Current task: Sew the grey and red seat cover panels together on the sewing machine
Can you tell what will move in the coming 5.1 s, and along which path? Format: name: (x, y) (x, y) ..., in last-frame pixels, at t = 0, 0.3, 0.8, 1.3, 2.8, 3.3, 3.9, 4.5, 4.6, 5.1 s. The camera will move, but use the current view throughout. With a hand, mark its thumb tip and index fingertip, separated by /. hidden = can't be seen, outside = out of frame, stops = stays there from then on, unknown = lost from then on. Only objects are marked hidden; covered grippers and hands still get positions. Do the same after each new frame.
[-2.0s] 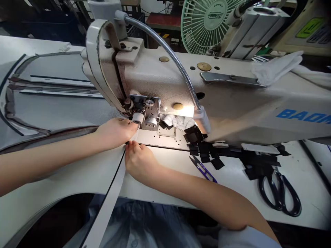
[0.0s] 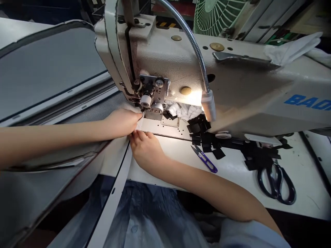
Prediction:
grey seat cover panel: (44, 152) (55, 168) (64, 169) (57, 178) (73, 128) (75, 130) (76, 125) (79, 119) (81, 114) (82, 104)
long white plastic strip with black edge: (115, 196) (116, 195) (114, 194) (123, 173) (131, 154) (128, 162) hidden hidden hidden hidden
left hand: (134, 121)/(139, 118) (138, 126)/(141, 119) (136, 128)/(143, 118) (126, 152)/(135, 132) (140, 120)/(142, 116) (131, 125)/(142, 120) (130, 120)/(141, 119) (139, 123)/(139, 113) (139, 121)/(138, 111) (128, 117)/(133, 115)
right hand: (137, 144)/(134, 138) (137, 140)/(135, 136) (135, 139)/(135, 137) (80, 228)/(89, 213) (133, 147)/(135, 149) (132, 153)/(133, 149) (133, 150)/(131, 142) (134, 150)/(134, 148) (135, 146)/(135, 145) (128, 147)/(129, 138)

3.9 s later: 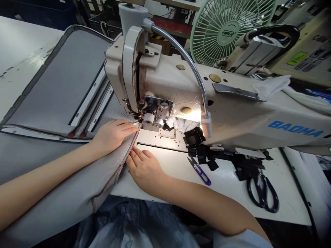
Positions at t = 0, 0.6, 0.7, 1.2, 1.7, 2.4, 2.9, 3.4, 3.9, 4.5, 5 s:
grey seat cover panel: (67, 139) (71, 132) (74, 127) (77, 118) (74, 118) (77, 115) (84, 101) (86, 99) (86, 94) stops
left hand: (127, 132)/(137, 131) (135, 135)/(135, 124) (136, 132)/(134, 122) (125, 131)/(130, 128) (117, 155)/(128, 147) (121, 154)/(130, 147) (127, 135)/(133, 131) (127, 135)/(134, 132) (124, 131)/(130, 131) (129, 132)/(132, 137) (130, 131)/(132, 136)
right hand: (129, 164)/(126, 155) (130, 164)/(130, 162) (131, 159)/(131, 157) (125, 162)/(125, 152) (122, 153)/(125, 155) (143, 156)/(138, 151) (146, 140)/(141, 138) (140, 142)/(137, 140) (143, 136)/(138, 127) (168, 129)/(164, 121) (177, 127)/(175, 130)

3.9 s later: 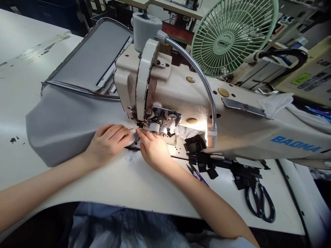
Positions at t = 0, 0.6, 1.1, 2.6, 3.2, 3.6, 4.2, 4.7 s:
small white fabric label: hidden hidden (176, 132) (136, 143) (135, 144) (137, 143) (139, 138) (138, 135)
right hand: (144, 142)/(138, 132) (169, 137)/(166, 128) (179, 135)/(176, 137) (138, 144)/(137, 135) (137, 145)/(140, 137) (138, 147)/(140, 136) (141, 143)/(139, 138) (142, 142)/(137, 138)

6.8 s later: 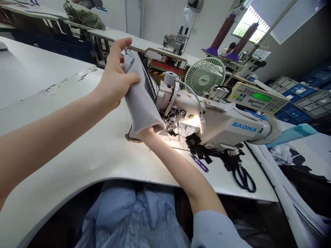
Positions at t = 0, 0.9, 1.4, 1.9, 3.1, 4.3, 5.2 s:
grey seat cover panel: (141, 93) (126, 106) (123, 106) (123, 104) (121, 106) (121, 104) (122, 103)
left hand: (141, 78)/(130, 40) (157, 146)/(162, 143) (144, 139)/(149, 139) (149, 139)/(150, 132) (152, 141)/(153, 136) (150, 135)/(152, 137) (153, 138)/(151, 139)

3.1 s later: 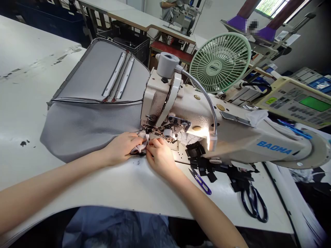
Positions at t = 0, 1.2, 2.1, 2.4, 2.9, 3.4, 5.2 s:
grey seat cover panel: (96, 105) (98, 101) (98, 100) (99, 101) (99, 101) (101, 96) outside
left hand: (140, 152)/(143, 145) (139, 144)/(141, 145) (141, 149)/(139, 149) (140, 150)/(137, 152) (137, 147)/(139, 151) (142, 138)/(142, 138) unknown
right hand: (148, 149)/(146, 152) (148, 142)/(147, 144) (149, 143)/(149, 145) (148, 142)/(147, 145) (147, 146)/(144, 144) (150, 142)/(148, 137) (127, 120)/(125, 119)

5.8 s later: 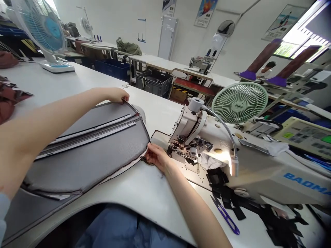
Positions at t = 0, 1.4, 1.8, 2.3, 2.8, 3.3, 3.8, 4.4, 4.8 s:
dark red seat cover: (8, 93) (49, 172) (59, 165) (78, 131) (101, 142) (106, 148) (104, 160) (112, 160) (102, 155)
left hand: (123, 104)/(125, 103) (123, 157)/(138, 153) (115, 135)/(130, 136) (157, 140)/(158, 145) (154, 142)/(155, 144) (151, 161)/(152, 157) (148, 161)/(152, 156) (152, 169)/(154, 162) (153, 169)/(155, 161)
right hand: (147, 144)/(148, 151) (145, 183)/(143, 175) (135, 176)/(143, 151) (124, 180)/(124, 172) (144, 180)/(151, 175) (145, 200)/(143, 190) (148, 197)/(144, 189) (188, 190)/(182, 178) (186, 177)/(184, 176)

